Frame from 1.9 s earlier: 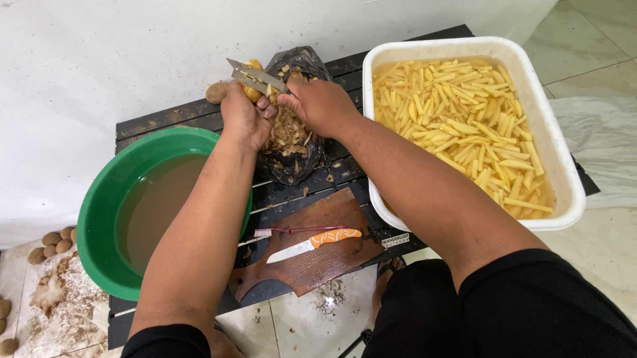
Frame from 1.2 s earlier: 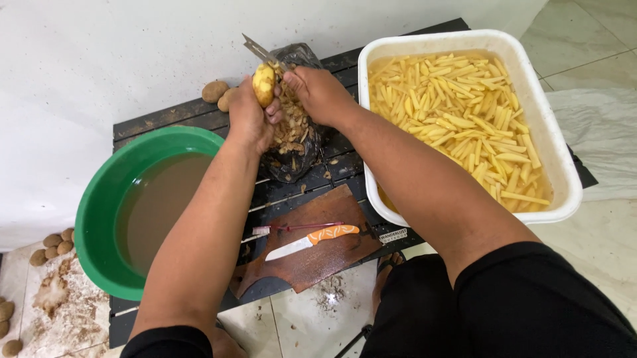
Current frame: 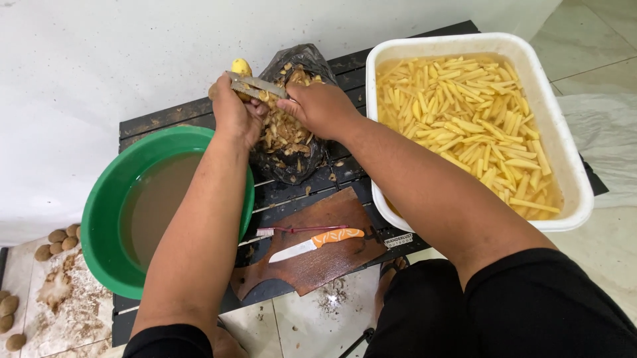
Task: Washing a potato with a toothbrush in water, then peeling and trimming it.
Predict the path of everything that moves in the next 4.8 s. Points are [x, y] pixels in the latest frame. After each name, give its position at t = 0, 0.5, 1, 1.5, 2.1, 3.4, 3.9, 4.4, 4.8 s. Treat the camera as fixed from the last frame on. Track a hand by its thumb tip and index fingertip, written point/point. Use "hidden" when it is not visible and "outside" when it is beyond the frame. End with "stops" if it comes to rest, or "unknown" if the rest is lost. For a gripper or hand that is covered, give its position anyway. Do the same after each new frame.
partly peeled yellow potato: [242, 78] [261, 79] [254, 79] [246, 76] [257, 88] [254, 80] [254, 80] [256, 79] [262, 88]
metal peeler knife: [259, 87] [277, 59] [275, 58] [258, 84] [266, 69] [273, 57] [261, 75] [265, 75] [270, 71]
left hand: [227, 74]/[246, 80] [246, 65]/[271, 79] [233, 66]/[265, 76] [232, 76]/[263, 71] [241, 78]/[266, 85] [236, 65]/[270, 70] [239, 69]/[268, 72] [243, 70]/[266, 74] [247, 71]/[275, 81]
right hand: [277, 98]/[297, 107] [294, 76]/[301, 81] [292, 77]/[299, 90] [277, 96]/[295, 99] [281, 86]/[297, 102] [295, 75]/[295, 80] [282, 87]/[290, 79] [284, 89]/[289, 77] [287, 82]/[292, 85]

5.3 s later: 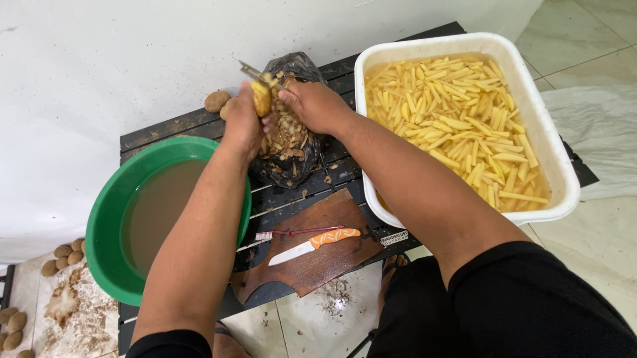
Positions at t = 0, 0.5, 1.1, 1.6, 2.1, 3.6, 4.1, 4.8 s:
partly peeled yellow potato: [261, 97] [245, 95] [263, 95] [261, 92] [237, 90] [262, 99] [238, 91] [247, 99]
metal peeler knife: [265, 79] [261, 83] [269, 76] [270, 69] [254, 91] [272, 80] [254, 90] [261, 85]
left hand: [247, 83]/[272, 95] [231, 87]/[249, 93] [253, 91]/[265, 88] [249, 87]/[263, 84] [221, 79]/[238, 85] [243, 87]/[273, 102] [218, 79]/[253, 86] [232, 83]/[264, 99]
right hand: [279, 89]/[293, 109] [276, 95]/[292, 108] [281, 83]/[293, 104] [287, 79]/[297, 102] [273, 100]/[286, 108] [287, 85]/[301, 110] [272, 98]/[286, 106] [274, 96]/[291, 112]

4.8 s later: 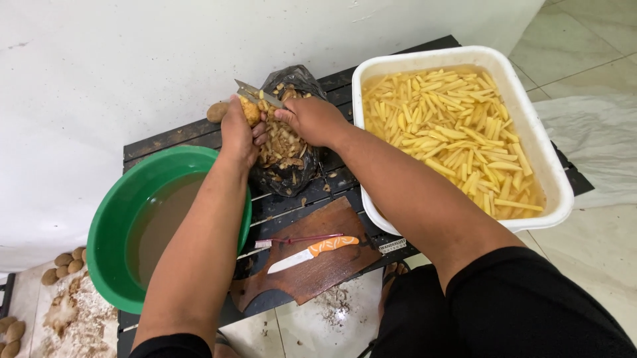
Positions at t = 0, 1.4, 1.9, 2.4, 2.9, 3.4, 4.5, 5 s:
partly peeled yellow potato: [249, 109] [267, 107] [265, 106] [245, 104] [259, 107] [256, 107] [251, 101] [264, 105]
metal peeler knife: [263, 96] [271, 82] [272, 80] [258, 103] [269, 83] [265, 88] [267, 91] [273, 91]
left hand: [234, 94]/[265, 110] [256, 98]/[274, 105] [254, 89]/[274, 100] [234, 101]/[252, 105] [249, 98]/[270, 106] [251, 102]/[251, 98] [233, 97]/[246, 105] [271, 100]/[263, 96]
right hand: [275, 107]/[291, 122] [285, 94]/[294, 109] [287, 90]/[296, 109] [272, 117]/[290, 115] [284, 94]/[295, 112] [281, 98]/[292, 113] [285, 98]/[302, 122] [288, 96]/[303, 121]

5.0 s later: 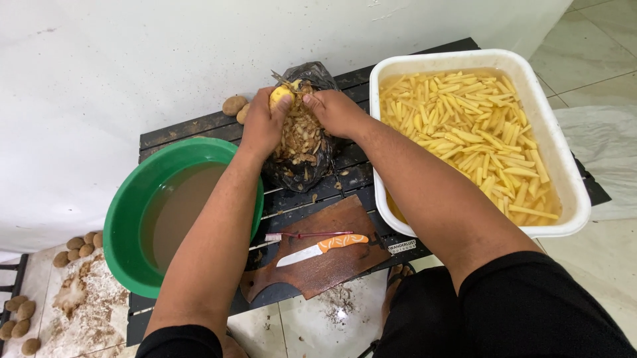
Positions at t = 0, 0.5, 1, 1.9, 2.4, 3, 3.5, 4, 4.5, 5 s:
partly peeled yellow potato: [281, 98] [263, 98] [262, 99] [277, 97] [275, 100] [272, 97] [276, 95] [275, 98] [288, 98] [281, 98]
metal peeler knife: [291, 86] [283, 94] [280, 95] [282, 90] [282, 96] [282, 90] [283, 87] [287, 88] stops
left hand: [288, 94]/[280, 90] [276, 105]/[263, 94] [280, 104]/[267, 94] [282, 102]/[273, 95] [283, 103]/[278, 105] [286, 108]/[281, 101] [288, 105]/[276, 95] [283, 108]/[273, 94] [288, 105]/[278, 93] [290, 106]/[266, 84]
right hand: [305, 90]/[318, 116] [297, 100]/[317, 121] [294, 102]/[312, 124] [296, 102]/[314, 122] [298, 101]/[313, 126] [298, 99]/[313, 120] [300, 96]/[313, 119] [300, 96]/[318, 120] [307, 91]/[320, 118] [303, 98]/[320, 120]

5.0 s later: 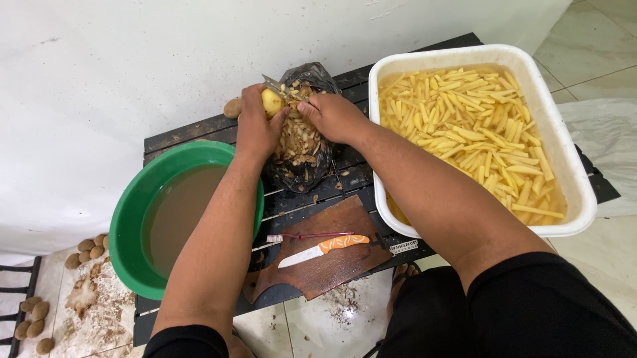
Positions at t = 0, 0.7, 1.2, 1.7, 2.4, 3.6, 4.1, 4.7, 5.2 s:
partly peeled yellow potato: [272, 101] [273, 96] [278, 109] [276, 207] [276, 207] [276, 207] [268, 166] [261, 121] [244, 110]
metal peeler knife: [287, 91] [292, 90] [297, 87] [295, 85] [298, 88] [298, 94] [297, 94] [290, 77] [268, 104]
left hand: [287, 108]/[263, 86] [278, 99]/[266, 83] [287, 107]/[275, 75] [281, 105]/[286, 86] [299, 116]/[292, 115] [273, 138]/[275, 151] [284, 211]/[286, 209] [249, 95]/[270, 93] [238, 94]/[262, 100]
right hand: [299, 99]/[318, 121] [306, 95]/[316, 120] [305, 102]/[314, 101] [308, 101]/[313, 98] [310, 109]/[313, 105] [311, 110]/[318, 106] [309, 109]/[317, 98] [301, 100]/[310, 102] [285, 110]/[293, 111]

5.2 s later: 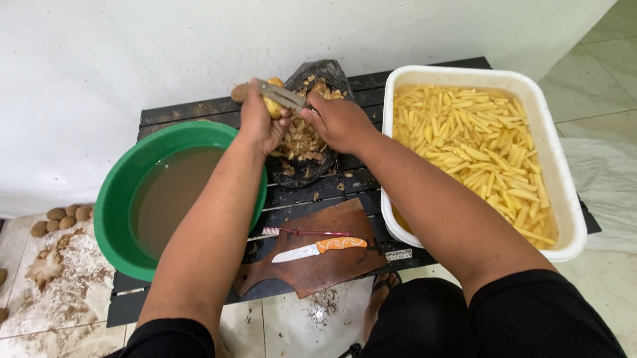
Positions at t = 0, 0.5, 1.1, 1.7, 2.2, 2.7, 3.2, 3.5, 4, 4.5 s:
partly peeled yellow potato: [274, 98] [284, 108] [301, 106] [290, 110] [284, 104] [288, 109] [279, 105] [278, 108] [294, 109] [273, 101]
metal peeler knife: [285, 96] [285, 92] [301, 81] [292, 87] [292, 91] [292, 91] [288, 99] [289, 93] [299, 86] [283, 107]
left hand: [255, 81]/[277, 92] [266, 90]/[284, 97] [281, 90]/[303, 109] [278, 96]/[295, 105] [272, 92]/[280, 99] [273, 92]/[279, 93] [261, 91]/[273, 97] [262, 92]/[273, 93] [277, 93]/[279, 93] [253, 92]/[262, 88]
right hand: [302, 105]/[307, 107] [303, 102]/[307, 98] [315, 90]/[319, 113] [309, 96]/[318, 118] [309, 97]/[320, 119] [308, 99]/[318, 122] [305, 103]/[311, 112] [306, 103]/[312, 99] [313, 95]/[316, 101] [301, 112]/[316, 131]

